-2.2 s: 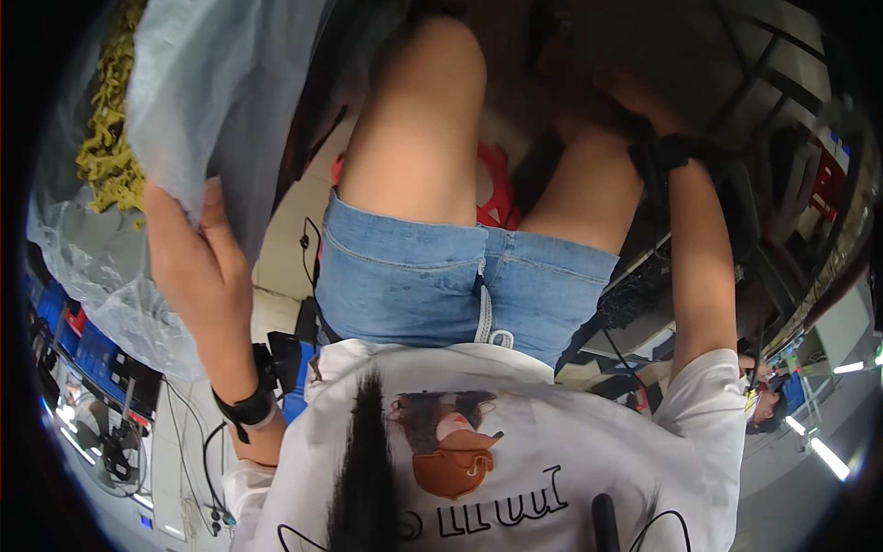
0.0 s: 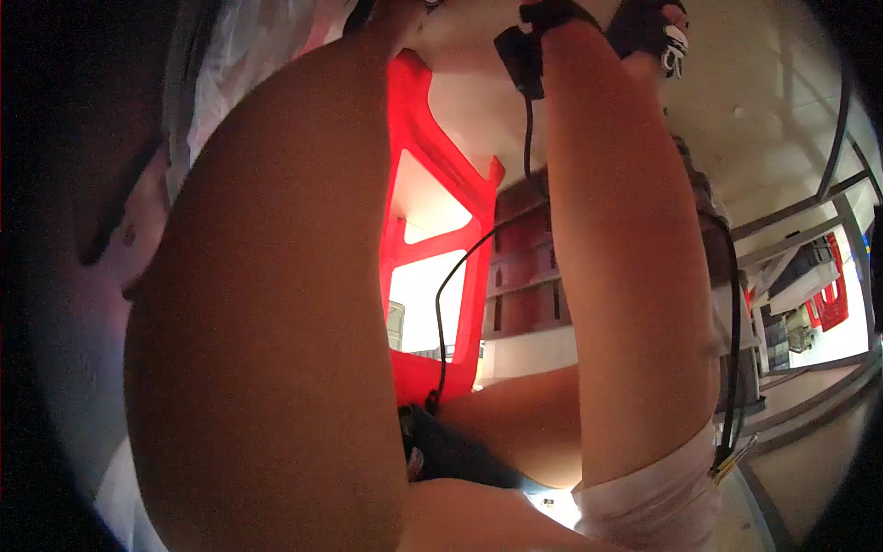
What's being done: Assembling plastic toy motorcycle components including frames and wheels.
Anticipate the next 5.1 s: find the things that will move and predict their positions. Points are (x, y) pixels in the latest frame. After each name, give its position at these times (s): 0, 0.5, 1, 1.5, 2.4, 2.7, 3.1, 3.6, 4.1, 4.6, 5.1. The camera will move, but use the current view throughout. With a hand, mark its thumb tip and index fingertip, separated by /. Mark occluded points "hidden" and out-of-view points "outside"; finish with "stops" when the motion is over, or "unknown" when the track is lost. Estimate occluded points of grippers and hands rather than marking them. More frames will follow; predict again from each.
right hand: outside outside (521, 20)/(543, 29) (640, 35)/(651, 34) outside outside (562, 497)/(561, 487) (473, 409)/(499, 377) (526, 337)/(542, 300) (531, 311)/(541, 288) (490, 321)/(493, 314)

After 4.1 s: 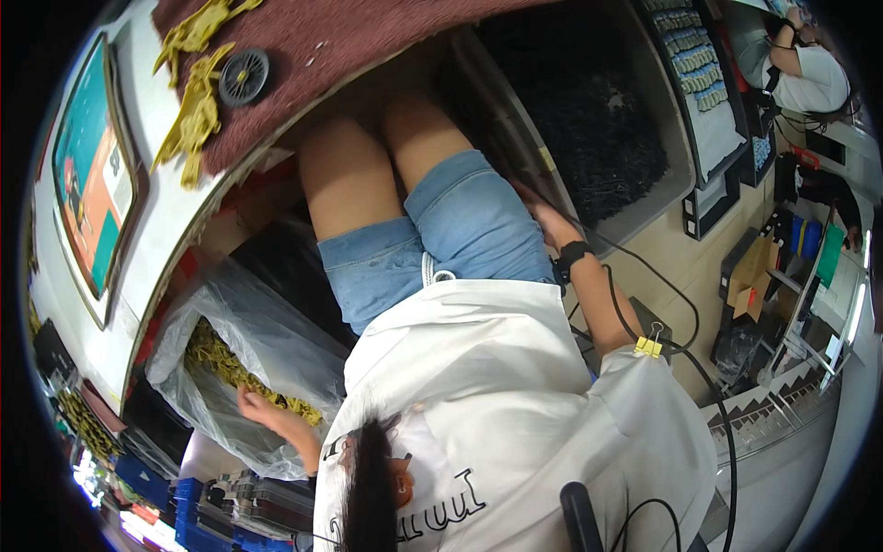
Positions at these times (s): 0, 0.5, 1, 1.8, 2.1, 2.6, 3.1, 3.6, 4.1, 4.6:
left hand: (245, 393)/(240, 382) (199, 370)/(181, 355) (204, 360)/(199, 345) (141, 347)/(140, 337) (106, 308)/(95, 294) (157, 334)/(149, 321) (150, 352)/(140, 336) (204, 339)/(196, 324) (186, 316)/(179, 302) (153, 303)/(135, 286)
right hand: (514, 203)/(510, 183) (496, 195)/(496, 184) (550, 222)/(551, 218) (542, 292)/(548, 277) (516, 273)/(513, 259) (538, 229)/(530, 225) (573, 306)/(577, 305) (544, 240)/(530, 219) (566, 303)/(565, 290) (464, 179)/(440, 186)

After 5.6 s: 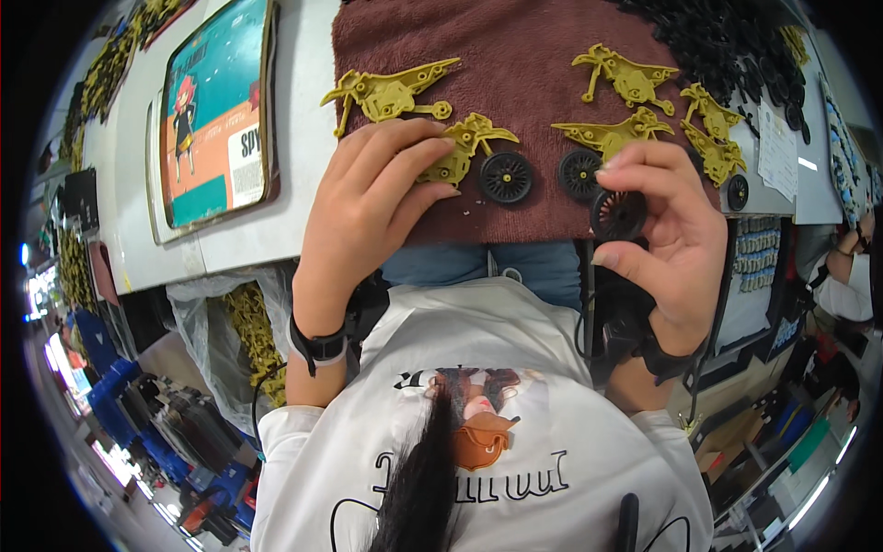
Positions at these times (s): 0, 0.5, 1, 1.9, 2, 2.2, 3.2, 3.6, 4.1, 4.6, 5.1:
yellow motorcycle frame half: (453, 155) (421, 138) (437, 151) (448, 154) (448, 154) (448, 154) (448, 154) (448, 154) (448, 154) (448, 154) (422, 158)
black toy wheel: (506, 178) (506, 178) (506, 178) (506, 178) (506, 178) (506, 178) (506, 178) (506, 178) (506, 178) (506, 178) (463, 210)
black toy wheel: (617, 214) (401, 191) (396, 185) (396, 185) (396, 185) (396, 185) (396, 185) (396, 185) (396, 185) (396, 185) (367, 161)
black toy handlebar: hidden hidden hidden hidden hidden hidden hidden outside (792, 149) (529, 129) (520, 147)
left hand: (438, 191)/(444, 142) (332, 180)/(331, 157) (348, 187)/(338, 166) (334, 231)/(324, 219) (334, 229)/(325, 218) (330, 215)/(324, 197) outside outside outside (369, 197)/(365, 198) (413, 203)/(400, 207)
right hand: (594, 252)/(609, 174) (404, 230)/(391, 157) (432, 224)/(438, 160) (720, 127)/(718, 114) (720, 127)/(719, 113) (714, 143)/(713, 122) (648, 9)/outside outside (782, 147)/(776, 110) (532, 142)/(529, 126) (524, 163)/(511, 142)

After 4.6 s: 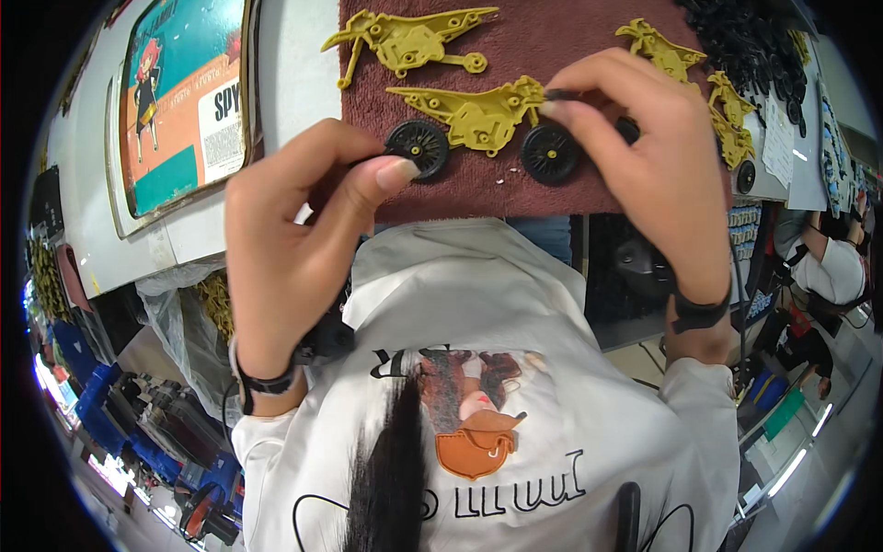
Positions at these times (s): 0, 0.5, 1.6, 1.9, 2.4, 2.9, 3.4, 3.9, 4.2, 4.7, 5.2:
yellow motorcycle frame half: (479, 115) (448, 118) (452, 113) (453, 113) (440, 112) (440, 112) (457, 113) (467, 119) (441, 126) (439, 144) (325, 104)
yellow motorcycle frame half with fork: (410, 40) (410, 40) (410, 40) (410, 40) (384, 58) (517, 151) (458, 108) (467, 116) (446, 138) (445, 159) (330, 116)
black toy wheel: (550, 153) (494, 180) (500, 178) (500, 178) (500, 178) (509, 170) (519, 162) (517, 166) (506, 160) (483, 149) (455, 137)
black toy wheel: (417, 149) (373, 121) (394, 132) (394, 132) (394, 132) (394, 132) (383, 139) (370, 147) (361, 153) (338, 158) (264, 185)
black toy handlebar: (568, 95) (558, 113) (514, 86) (498, 78) (481, 63) (482, 64) (483, 65) (504, 66) (522, 102) (574, 148) hidden
small black toy kickstand: hidden (444, 158) (476, 165) (488, 169) (195, 170) stops
left hand: (391, 163)/(382, 166) (431, 171)/(415, 176) (436, 166)/(412, 178) (466, 182)/(426, 191) (385, 164)/(366, 164) (439, 172)/(450, 34) (408, 132)/(426, 64) (431, 138)/(448, 69) (412, 160)/(392, 96) (436, 195)/(399, 101) (247, 119)/(274, 75)
right hand: (575, 109)/(572, 91) (563, 131)/(551, 107) (490, 96)/(514, 79) (497, 73)/(533, 45) (410, 59)/(406, 24) (642, 313)/(553, 191) (531, 121)/(525, 77) (515, 131)/(528, 91) (491, 153)/(520, 61) (492, 258)/(531, 114) (494, 144)/(493, 48)

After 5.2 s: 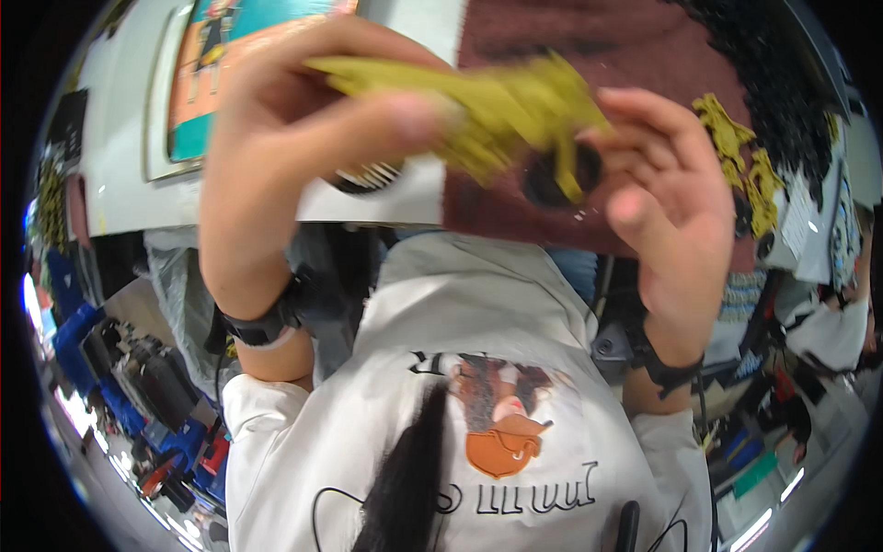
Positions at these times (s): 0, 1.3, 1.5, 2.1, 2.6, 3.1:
yellow motorcycle frame half: (476, 108) hidden hidden (264, 85) stops
yellow motorcycle frame half with fork: (480, 121) hidden hidden (264, 85) stops
black toy wheel: (561, 171) hidden hidden (309, 100) stops
black toy wheel: (366, 166) hidden hidden (230, 118) stops
yellow motorcycle frame half: (674, 161) (674, 161) (674, 161) (674, 161) (668, 164) (561, 148)
black toy wheel: (629, 169) (629, 169) (629, 169) (629, 169) (624, 176) (493, 145)
black toy wheel: (724, 208) (724, 208) (724, 208) (724, 208) (696, 210) (610, 198)
black toy handlebar: hidden hidden hidden (805, 123) (712, 171) (703, 165)
small black toy kickstand: hidden hidden outside (533, 102) (532, 175) (538, 171)
left hand: (383, 92)/(398, 56) outside outside (515, 108)/(545, 87) (515, 186)/(498, 189) (540, 191)/(511, 193)
right hand: (628, 197)/(609, 101) (755, 213)/(775, 175) (805, 122)/(803, 101) (810, 110)/(808, 111) (701, 168)/(710, 167) (692, 170)/(690, 146)

